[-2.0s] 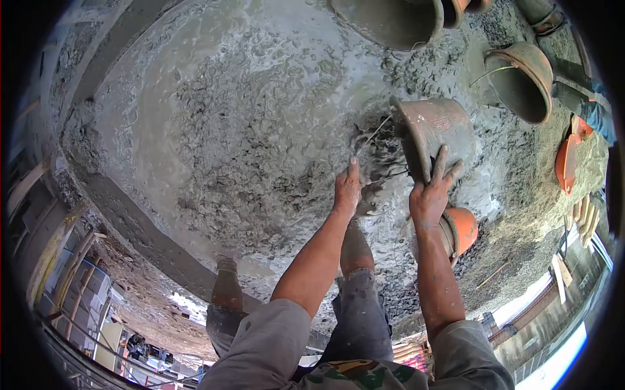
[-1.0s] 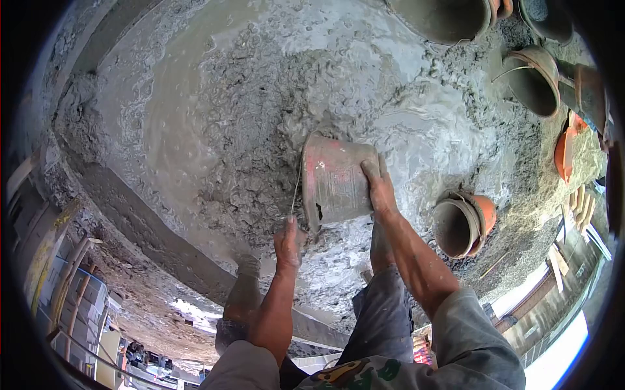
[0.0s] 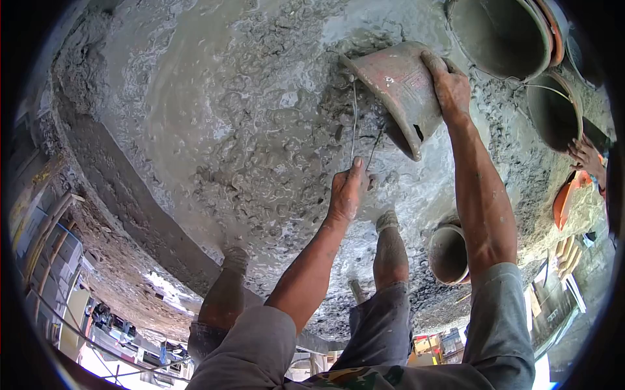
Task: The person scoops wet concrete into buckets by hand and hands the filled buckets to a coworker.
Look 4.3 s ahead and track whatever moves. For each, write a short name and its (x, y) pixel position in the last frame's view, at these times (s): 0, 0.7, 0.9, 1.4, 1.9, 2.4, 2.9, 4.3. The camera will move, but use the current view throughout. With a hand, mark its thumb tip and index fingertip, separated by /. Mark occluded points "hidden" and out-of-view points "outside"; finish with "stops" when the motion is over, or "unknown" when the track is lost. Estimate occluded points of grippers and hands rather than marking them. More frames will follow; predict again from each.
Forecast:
cement-coated bucket with a hole: (395, 96) (313, 285) (338, 255) hidden hidden hidden hidden hidden
wooden-handled hoe: (356, 291) (356, 291) (356, 291) (356, 291) (356, 291) (356, 291) (330, 304) hidden
left hand: (355, 159)/(364, 184) (378, 302)/(355, 296) (361, 281)/(351, 275) unknown
right hand: (431, 56)/(438, 63) (396, 179)/(388, 178) (474, 223)/(474, 217) (513, 289)/(512, 276) (589, 278)/(585, 265) (443, 338)/(441, 330) (348, 372)/(345, 369) (478, 266)/(482, 257)

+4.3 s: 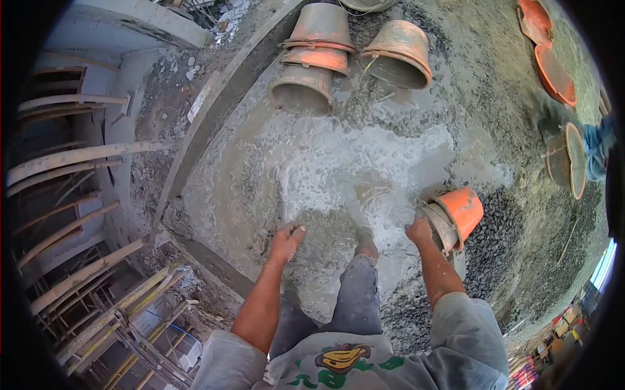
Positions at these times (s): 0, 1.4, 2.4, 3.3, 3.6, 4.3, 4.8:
muddy orange bucket: (303, 91) (343, 178) (275, 182) (290, 226) (278, 239) (359, 146) (309, 241)
left hand: (303, 229)/(302, 226) (303, 199)/(309, 201) (263, 246)/(272, 253) (284, 264)/(289, 263) (271, 266)/(281, 268) (340, 190)/(346, 196) (302, 287)/(307, 297)
right hand: (407, 226)/(418, 217) (354, 179)/(355, 173) (277, 212)/(263, 193) (281, 209)/(290, 195) (280, 224)/(288, 210) (334, 139)/(348, 125) (308, 219)/(315, 214)

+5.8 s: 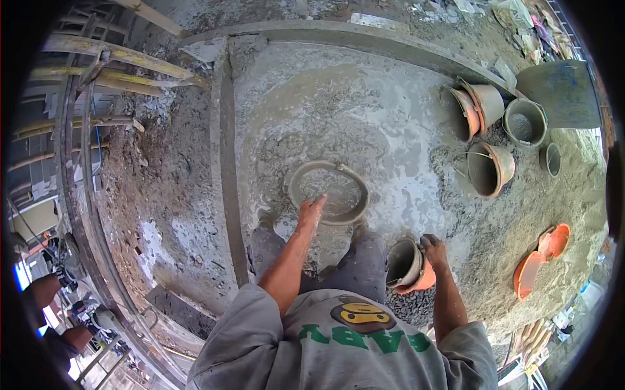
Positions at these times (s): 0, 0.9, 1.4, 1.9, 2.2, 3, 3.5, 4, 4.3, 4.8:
muddy orange bucket: (328, 193) (68, 202) hidden hidden hidden hidden hidden hidden hidden hidden
muddy orange bucket with yellow handle: (484, 171) (484, 171) (484, 171) (484, 171) (484, 171) (476, 226) (449, 225) (396, 203) (394, 214) (396, 228)
faded orange bucket: (501, 165) (501, 165) (501, 165) (501, 165) (501, 165) (477, 223) (459, 220) (414, 202) (405, 212) (399, 220)
right hand: (423, 242)/(424, 237) (464, 258)/(463, 258) (446, 266)/(444, 262) (441, 273)/(439, 273) (443, 194)/(435, 197) (495, 210)/(490, 208) (440, 235)/(439, 232) (367, 197)/(367, 196) (367, 204)/(365, 203) (371, 215)/(366, 215)

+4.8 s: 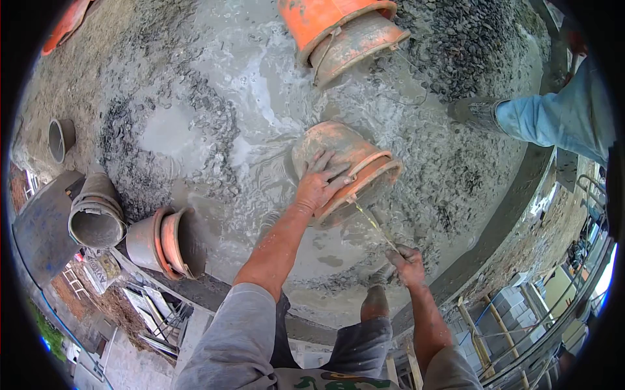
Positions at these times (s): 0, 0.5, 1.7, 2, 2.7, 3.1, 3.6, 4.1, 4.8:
muddy orange bucket with yellow handle: (359, 189) (376, 228) (308, 152) (322, 160) (385, 237) (368, 287) (312, 231) (303, 220) (321, 174)
faded orange bucket: (337, 164) (323, 164) (147, 138) stops
left hand: (345, 180)/(345, 167) (332, 196)/(318, 192) (270, 152)/(259, 160) (284, 143)/(279, 146) (312, 197)/(304, 193) (96, 240)/(104, 237) (119, 269)/(125, 263) (149, 247)/(160, 240) (133, 244)/(142, 243)
right hand: (391, 254)/(399, 265) (394, 265)/(395, 265) (345, 190)/(337, 200) (384, 199)/(380, 210) (422, 272)/(422, 271) (393, 302)/(396, 292) (331, 248)/(334, 240) (276, 256)/(281, 249) (360, 147)/(366, 147)

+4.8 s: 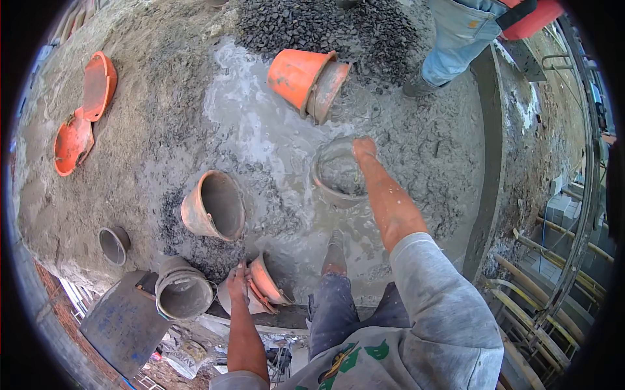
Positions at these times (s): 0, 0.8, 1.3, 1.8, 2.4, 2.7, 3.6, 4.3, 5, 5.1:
muddy orange bucket with yellow handle: (344, 172) (346, 187) (388, 224) (531, 257) (601, 254) hidden hidden hidden hidden hidden
cement-coated orange bucket: (329, 91) (329, 91) (329, 91) (329, 91) (329, 91) (329, 91) (329, 91) (349, 147) (307, 179) (320, 176)
left hand: (241, 265)/(245, 267) (259, 253)/(264, 257) (259, 266)/(262, 268) (313, 220)/(311, 226) (375, 275)/(373, 272) (345, 305)/(349, 302) (288, 262)/(292, 263) (309, 153)/(305, 157) (293, 182)/(280, 189) (303, 177)/(287, 184)
right hand: (356, 143)/(360, 142) (362, 193)/(359, 192) (409, 224)/(402, 226) (544, 262)/(536, 256) unknown

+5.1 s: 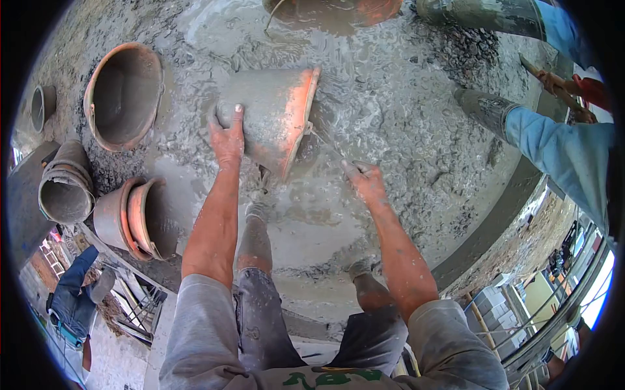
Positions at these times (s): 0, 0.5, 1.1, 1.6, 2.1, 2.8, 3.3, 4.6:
cement-coated orange bucket: (270, 119) (395, 197) (364, 216) (375, 264) hidden hidden hidden hidden
bright orange bucket: (332, 12) (332, 12) (332, 12) (332, 12) (332, 12) (332, 12) (332, 12) (334, 119)
left hand: (240, 107)/(215, 106) (386, 176)/(369, 161) (194, 199)/(194, 197) (155, 275)/(164, 271) outside (210, 349)/(217, 347) (131, 227)/(139, 224) (305, 89)/(281, 81)
right hand: (346, 165)/(348, 179) (420, 264)/(420, 270) (366, 258)/(369, 252) (400, 291)/(393, 291) unknown

